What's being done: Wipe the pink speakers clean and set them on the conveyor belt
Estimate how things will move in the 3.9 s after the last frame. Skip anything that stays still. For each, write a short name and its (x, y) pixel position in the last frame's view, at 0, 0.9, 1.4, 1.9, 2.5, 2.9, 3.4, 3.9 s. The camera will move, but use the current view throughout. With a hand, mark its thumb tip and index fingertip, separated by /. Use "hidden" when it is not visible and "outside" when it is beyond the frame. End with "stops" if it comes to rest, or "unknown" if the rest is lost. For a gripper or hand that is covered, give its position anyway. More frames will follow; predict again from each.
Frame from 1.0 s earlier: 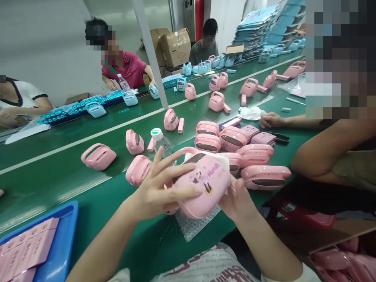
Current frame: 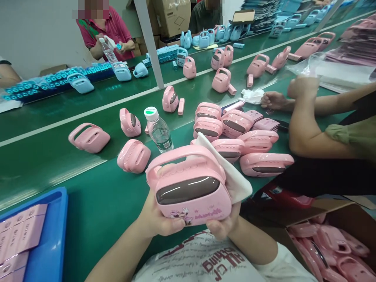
pink speaker with handle: (189, 190) (190, 177) (188, 175) (236, 110) (268, 81) (266, 84) (263, 87) (290, 69)
white wiping cloth: (233, 177) (221, 164) (216, 159) (249, 134) (270, 107) (265, 108) (261, 110) (257, 114)
left hand: (188, 221)/(193, 185) (205, 212)/(173, 152) (205, 204)/(174, 154) (230, 134)/(228, 98) (260, 102)/(266, 71) (259, 105)/(267, 67) (256, 110)/(268, 73) (261, 96)/(280, 53)
right hand: (201, 229)/(212, 166) (211, 179)/(206, 162) (212, 173)/(208, 157) (257, 108)/(245, 101) (281, 78)/(270, 88) unknown

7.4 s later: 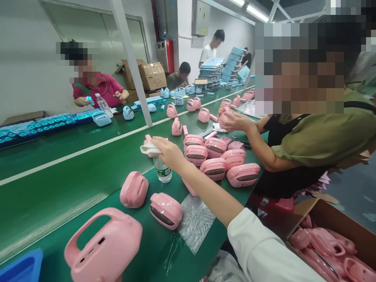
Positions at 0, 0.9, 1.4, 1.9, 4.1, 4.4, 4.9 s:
white wiping cloth: (150, 148) (165, 206) (138, 219) (145, 210) (230, 137) (236, 143) (237, 140)
pink speaker with handle: hidden (125, 239) (124, 250) (123, 261) (216, 151) (214, 134) (212, 132)
right hand: (154, 151)/(145, 142) (171, 211)/(157, 202) (141, 248)/(126, 218) (144, 210)/(126, 205) (225, 133)/(218, 133) (228, 142)/(225, 135) (230, 138)/(226, 138)

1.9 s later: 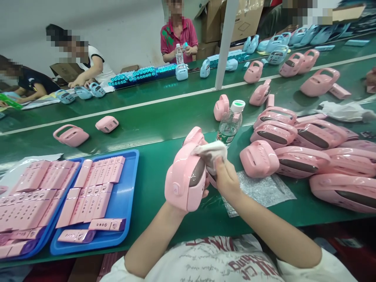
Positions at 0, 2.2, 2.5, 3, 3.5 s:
white wiping cloth: (213, 154) outside outside outside outside
pink speaker with handle: (186, 179) (360, 130) (366, 102) (348, 101) (346, 106)
left hand: (178, 159)/(197, 162) (357, 159)/outside (336, 125)/outside (328, 118)/outside (323, 121)/outside
right hand: (215, 154)/(197, 144) outside/(365, 105) outside outside/(373, 119) outside/(370, 130)

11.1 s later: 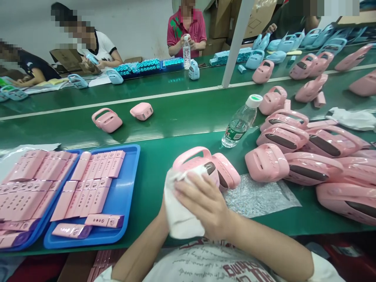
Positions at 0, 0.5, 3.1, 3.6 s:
white wiping cloth: (182, 205) (253, 165) (220, 153) (183, 168)
pink speaker with handle: (191, 181) (183, 180) (192, 172) hidden
right hand: (198, 206)/(181, 184) (255, 171)/(240, 150) (215, 153)/(200, 149) (186, 177)/(171, 166)

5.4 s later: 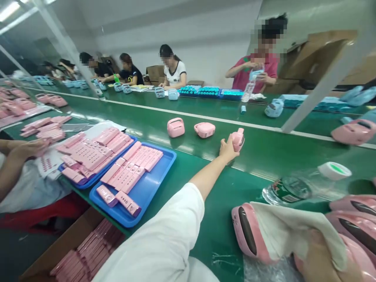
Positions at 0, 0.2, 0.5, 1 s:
white wiping cloth: (294, 231) (294, 233) (295, 238) (285, 232)
small pink stick microphone: hidden hidden (158, 155) (218, 147)
left hand: (239, 154)/(231, 137) (212, 152)/(210, 140) (166, 153)/(163, 151) (217, 149)/(213, 148)

